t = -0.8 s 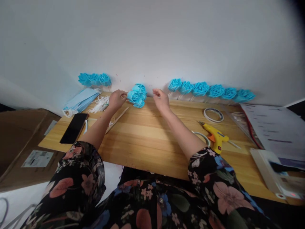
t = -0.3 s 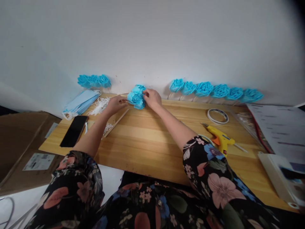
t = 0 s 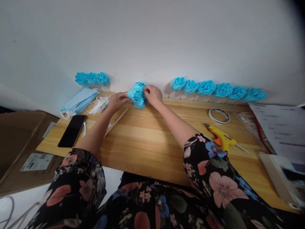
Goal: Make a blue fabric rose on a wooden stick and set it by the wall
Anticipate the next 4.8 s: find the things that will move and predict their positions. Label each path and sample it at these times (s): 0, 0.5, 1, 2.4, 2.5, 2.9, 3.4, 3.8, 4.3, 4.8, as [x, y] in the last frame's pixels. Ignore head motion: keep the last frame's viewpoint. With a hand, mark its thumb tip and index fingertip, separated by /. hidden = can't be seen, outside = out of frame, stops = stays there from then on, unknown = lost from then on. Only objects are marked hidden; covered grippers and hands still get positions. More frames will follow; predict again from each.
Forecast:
white-handled scissors: [203, 141] [203, 141] [203, 141] [200, 154] [201, 154] [202, 154] [296, 159] [303, 155] [259, 163] [247, 166]
yellow hot glue gun: [222, 137] [222, 137] [222, 137] [222, 137] [222, 137] [222, 137] [222, 137] [224, 138] [208, 150] [217, 155]
left hand: [130, 99]/[129, 99] [131, 101]/[131, 100] [125, 92]/[127, 89] [140, 150]/[141, 147] [140, 150]/[141, 147] [140, 149]/[140, 146] [159, 164]/[159, 161] [227, 164]/[226, 160] [208, 179]/[206, 169] [202, 174]/[206, 168]
right hand: [145, 91]/[143, 91] [149, 93]/[145, 91] [146, 103]/[142, 96] [193, 153]/[194, 142] [193, 153]/[195, 143] [193, 152]/[194, 142] [269, 155]/[284, 144] [271, 147]/[285, 137] [243, 155]/[246, 147] [219, 124]/[215, 114]

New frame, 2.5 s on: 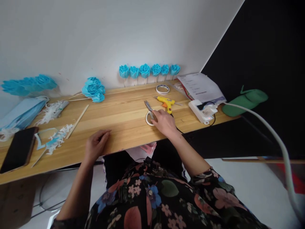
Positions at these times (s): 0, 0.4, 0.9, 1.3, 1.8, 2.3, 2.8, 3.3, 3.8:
white-handled scissors: [151, 113] [151, 112] [187, 91] [187, 87] [178, 102] [172, 106] stops
yellow hot glue gun: [166, 102] [166, 102] [166, 102] [167, 101] [157, 111] [158, 108] [155, 108] stops
left hand: [109, 133]/[111, 132] [109, 133]/[111, 132] [124, 133]/[126, 133] [173, 117]/[173, 115] [164, 130]/[163, 126] [158, 128]/[161, 124] [108, 125]/[111, 121] [82, 119]/[84, 121] [31, 107]/[22, 110]
right hand: [153, 120]/[152, 112] [152, 119]/[152, 112] [187, 100]/[191, 91] [186, 94]/[190, 87] [180, 108]/[181, 103] [165, 95]/[161, 89] [159, 96]/[157, 91] [147, 130]/[140, 121] [152, 132]/[147, 125]

